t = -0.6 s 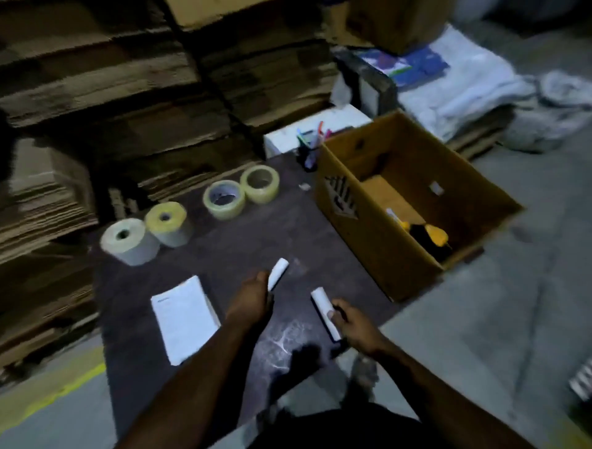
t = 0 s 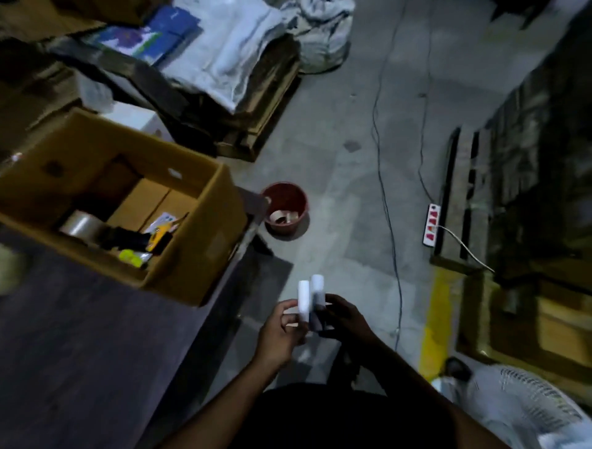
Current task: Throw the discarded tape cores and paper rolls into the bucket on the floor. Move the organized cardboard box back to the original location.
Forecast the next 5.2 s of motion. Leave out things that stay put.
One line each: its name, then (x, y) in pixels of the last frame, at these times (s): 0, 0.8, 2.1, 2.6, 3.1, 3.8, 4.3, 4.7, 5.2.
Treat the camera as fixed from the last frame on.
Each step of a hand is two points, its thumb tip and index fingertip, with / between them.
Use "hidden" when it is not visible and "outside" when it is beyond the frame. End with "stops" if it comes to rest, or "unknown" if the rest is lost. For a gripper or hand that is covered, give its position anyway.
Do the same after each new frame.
white paper roll: (303, 301) (312, 215) (280, 216) (280, 216) hidden hidden hidden hidden hidden
white paper roll: (318, 297) (319, 206) (281, 209) (281, 209) hidden hidden hidden hidden hidden
open cardboard box with packing tools: (125, 208) (125, 208) (125, 208) (125, 208) (144, 216) (57, 400) outside outside outside
left hand: (307, 328)/(300, 308) (321, 185)/(309, 178) (314, 191)/(291, 194) (225, 277)/(194, 260) (111, 256)/(42, 232) outside unknown
right hand: (319, 312)/(317, 306) (321, 173)/(324, 166) (306, 184)/(299, 189) (245, 253)/(215, 251) (162, 169)/(131, 129) (59, 353)/outside outside outside outside

